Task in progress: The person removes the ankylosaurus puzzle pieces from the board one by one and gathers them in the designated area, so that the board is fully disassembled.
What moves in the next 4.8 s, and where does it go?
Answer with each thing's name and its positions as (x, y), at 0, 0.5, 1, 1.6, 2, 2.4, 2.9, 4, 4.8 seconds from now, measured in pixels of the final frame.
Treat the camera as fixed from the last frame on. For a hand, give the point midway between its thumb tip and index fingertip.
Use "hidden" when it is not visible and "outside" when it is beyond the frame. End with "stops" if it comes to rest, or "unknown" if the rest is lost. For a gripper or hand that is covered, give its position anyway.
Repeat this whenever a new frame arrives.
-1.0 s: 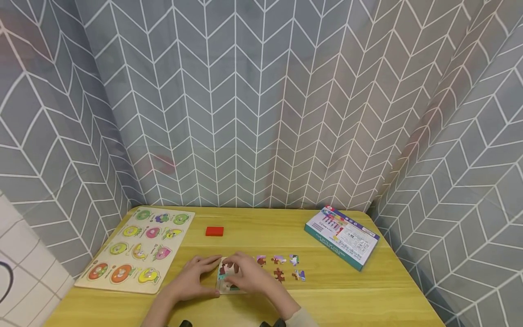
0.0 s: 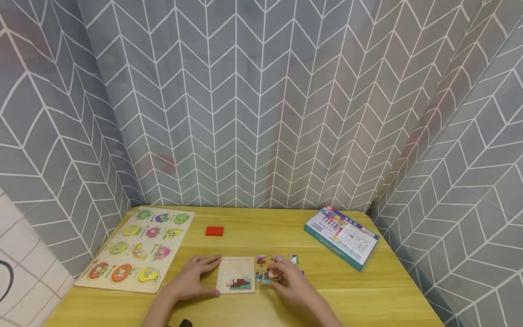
teal and maroon corner puzzle piece: (268, 276) (263, 297) (261, 298) stops
right hand: (264, 279) (259, 299) (257, 301) (257, 301) (257, 302) (258, 300) (255, 282) (227, 276) (229, 284)

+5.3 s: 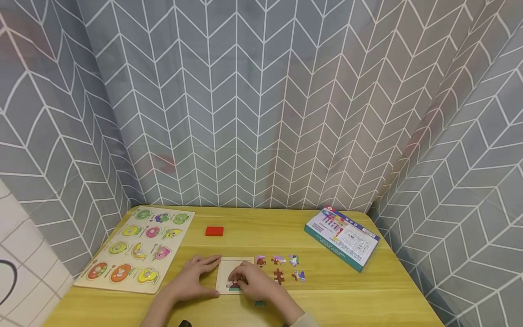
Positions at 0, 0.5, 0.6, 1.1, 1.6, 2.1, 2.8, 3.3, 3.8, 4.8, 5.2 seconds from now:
maroon, white and teal edge puzzle piece: (234, 285) (233, 285) (233, 285) (234, 285) (233, 285) (233, 285) (234, 285) (233, 283) (235, 268) (246, 267) (259, 271)
right hand: (230, 285) (231, 286) (231, 286) (232, 286) (232, 284) (230, 287) (230, 286) (230, 283) (231, 269) (243, 269) (257, 271)

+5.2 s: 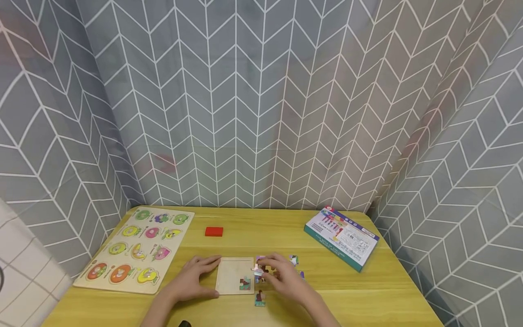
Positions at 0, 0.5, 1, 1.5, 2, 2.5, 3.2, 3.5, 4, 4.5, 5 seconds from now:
maroon, white and teal edge puzzle piece: (259, 271) (277, 278) (282, 299) stops
right hand: (257, 271) (275, 280) (279, 301) (280, 305) (280, 304) (280, 304) (280, 303) (280, 303) (279, 289) (261, 272) (246, 272)

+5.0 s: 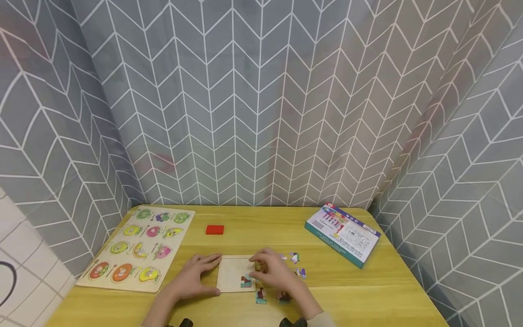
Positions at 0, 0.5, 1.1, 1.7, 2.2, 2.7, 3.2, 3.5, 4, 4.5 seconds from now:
teal corner puzzle piece with maroon patch: (246, 282) (247, 282) (247, 281) (246, 281) (247, 281) (246, 279) (245, 275) (245, 273) (251, 268) (290, 272)
right hand: (247, 270) (240, 284) (241, 284) (241, 285) (242, 284) (242, 280) (241, 276) (241, 273) (247, 269) (282, 273)

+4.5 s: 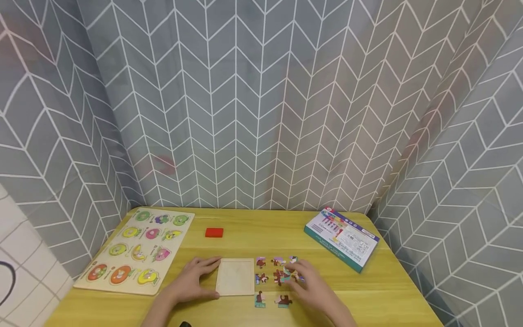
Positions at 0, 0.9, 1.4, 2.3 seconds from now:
teal corner puzzle piece with maroon patch: (289, 275) (304, 303) stops
right hand: (281, 276) (301, 307) stops

